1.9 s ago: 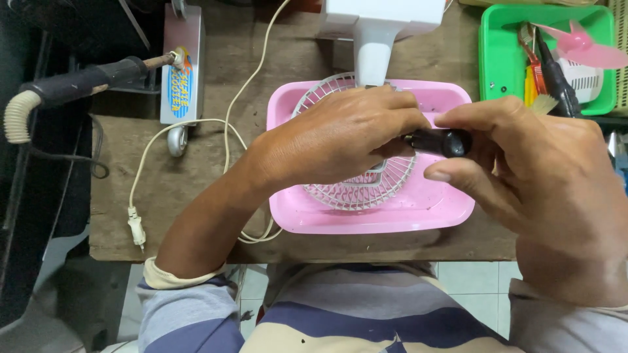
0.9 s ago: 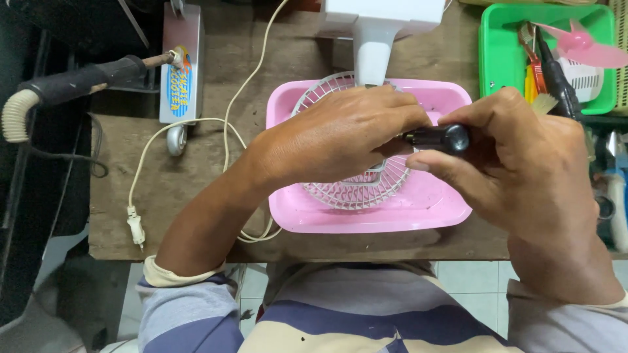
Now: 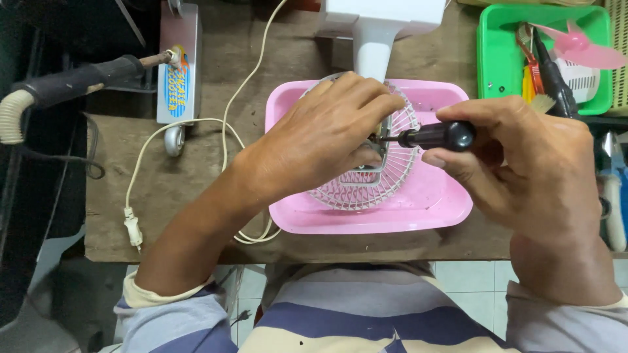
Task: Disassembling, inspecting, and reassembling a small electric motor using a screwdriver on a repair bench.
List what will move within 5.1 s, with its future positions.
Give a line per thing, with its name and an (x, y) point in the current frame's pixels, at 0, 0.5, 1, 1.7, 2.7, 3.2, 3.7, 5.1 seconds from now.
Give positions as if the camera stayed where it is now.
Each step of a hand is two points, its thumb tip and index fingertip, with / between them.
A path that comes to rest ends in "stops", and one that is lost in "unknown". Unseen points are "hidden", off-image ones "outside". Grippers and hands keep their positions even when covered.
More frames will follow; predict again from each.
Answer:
black-handled screwdriver: (430, 136) (431, 144) (435, 135) (393, 136) (371, 156) (372, 150) (375, 144) (372, 143)
left hand: (374, 163)/(399, 109) (362, 170)/(376, 105) (360, 172)/(375, 107) (351, 158)/(343, 130) (357, 154)/(347, 137) (354, 145)/(348, 136) (351, 164)/(348, 136) (352, 140)/(355, 126)
right hand: (426, 153)/(451, 116) (426, 165)/(438, 129) (428, 146)/(467, 119) (392, 142)/(420, 117) (343, 175)/(393, 147) (399, 164)/(376, 132) (366, 157)/(407, 131) (372, 164)/(364, 120)

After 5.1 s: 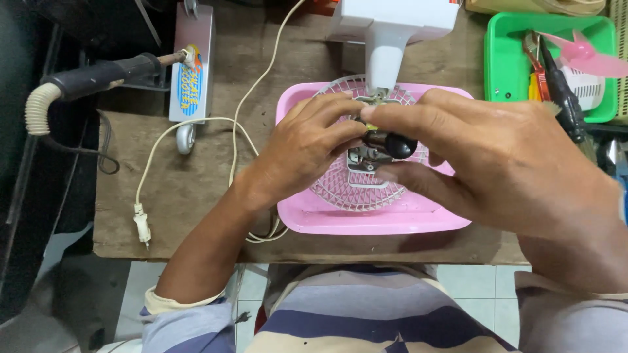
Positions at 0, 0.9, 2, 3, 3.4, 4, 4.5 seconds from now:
black-handled screwdriver: (387, 143) (393, 144) (324, 216) (325, 264) (325, 281) (466, 128) (407, 146)
small white desk fan with exposed motor: (379, 100) (379, 101) (379, 103) (381, 107) (381, 107) (386, 118) (381, 101)
left hand: (363, 142)/(366, 128) (363, 143)/(366, 132) (357, 151)/(355, 141) (305, 284)/(282, 294) (306, 306)/(312, 273) (470, 158)/(477, 96) (387, 140)/(408, 127)
right hand: (385, 164)/(379, 121) (405, 152)/(381, 127) (343, 206)/(328, 169) (370, 287)/(360, 282) (390, 272)/(381, 263) (422, 145)/(423, 122) (402, 148)/(405, 142)

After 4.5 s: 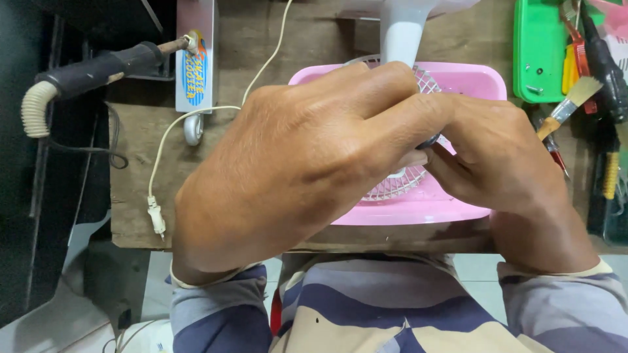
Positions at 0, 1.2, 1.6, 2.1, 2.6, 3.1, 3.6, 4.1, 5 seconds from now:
black-handled screwdriver: (428, 142) (408, 142) (413, 143) (415, 151) (430, 148) (422, 152) (429, 133) (415, 138) (420, 154)
left hand: (405, 135)/(429, 121) (413, 166)/(380, 125) (420, 168)/(384, 126) (418, 172)/(390, 133) (368, 134)/(403, 140) (382, 130)/(401, 141) (405, 142)/(401, 121) (394, 134)/(390, 124) (394, 137)/(378, 149)
right hand: (420, 137)/(424, 131) (409, 143)/(400, 132) (408, 143)/(398, 134) (412, 141)/(404, 144) (404, 132)/(399, 114) (403, 144)/(389, 125) (394, 138)/(407, 115) (404, 152)/(388, 114) (393, 152)/(379, 125)

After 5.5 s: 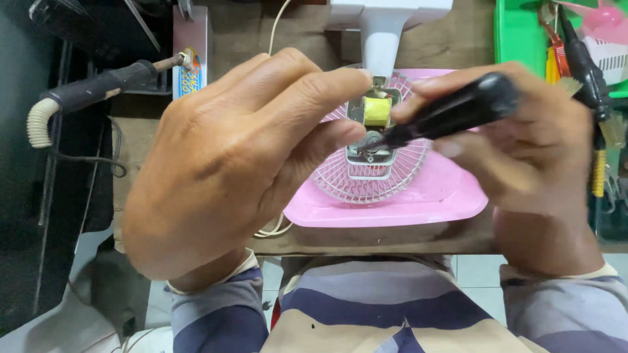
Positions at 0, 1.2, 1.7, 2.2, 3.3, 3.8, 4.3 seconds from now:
black-handled screwdriver: (437, 118) (538, 151) (536, 163) (533, 177) stops
left hand: (355, 129)/(359, 89) (305, 89)/(305, 48) (351, 129)/(337, 70) (362, 162)/(348, 82) (365, 164)/(356, 90) (365, 164)/(352, 89) (373, 123)/(368, 91)
right hand: (432, 144)/(428, 92) (531, 161)/(552, 150) (479, 144)/(487, 128) (404, 186)/(427, 114) (413, 183)/(434, 116) (414, 183)/(430, 118) (420, 175)/(428, 119)

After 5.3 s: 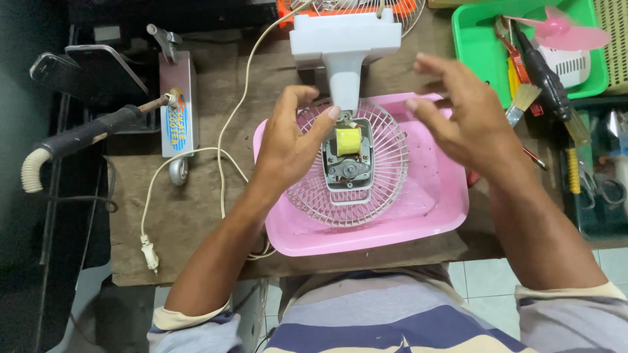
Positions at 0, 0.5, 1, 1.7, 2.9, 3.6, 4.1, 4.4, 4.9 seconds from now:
small white desk fan with exposed motor: (346, 124) (345, 121) (344, 127) (365, 140) (370, 145) (371, 145) (365, 137) (352, 120) (361, 115)
left hand: (334, 111)/(319, 96) (358, 101)/(319, 113) (345, 87)/(339, 77) (381, 113)/(403, 98) (366, 251)/(313, 191) (347, 237)/(293, 175) (375, 168)/(367, 112) (360, 125)/(355, 114) (362, 118)/(355, 102)
right hand: (408, 104)/(415, 60) (365, 61)/(369, 7) (378, 55)/outside (494, 155)/(425, 15) (484, 171)/(457, 37) (485, 167)/(459, 41) (473, 142)/(428, 23) (457, 91)/(410, 8) (493, 89)/(485, 94)

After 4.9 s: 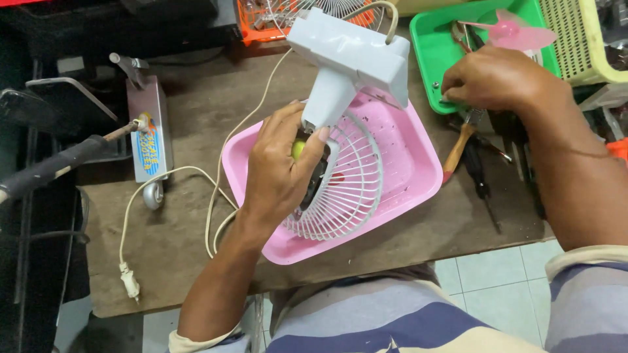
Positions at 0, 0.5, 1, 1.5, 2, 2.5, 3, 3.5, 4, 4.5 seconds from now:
small white desk fan with exposed motor: (322, 129) (323, 128) (333, 126) (328, 130) (302, 130) (295, 130) (296, 130) (297, 124) stops
small metal bolt: (444, 99) (432, 94) (416, 86) (433, 90) (345, 132) (313, 126) (313, 123) (315, 114) stops
left hand: (323, 132)/(317, 116) (327, 134)/(321, 110) (342, 130)/(327, 111) (339, 108)/(341, 85) (296, 100)/(307, 85) (286, 104)/(299, 83) (293, 103)/(299, 82) (285, 93)/(297, 78) (286, 94)/(289, 70) (289, 94)/(293, 85)
right hand: (455, 91)/(449, 96) (461, 85)/(466, 81) (416, 91)/(422, 88) (426, 96)/(435, 94) (356, 134)/(349, 126) (315, 126)/(328, 121) (313, 126)/(321, 118) (320, 114)/(325, 109) stops

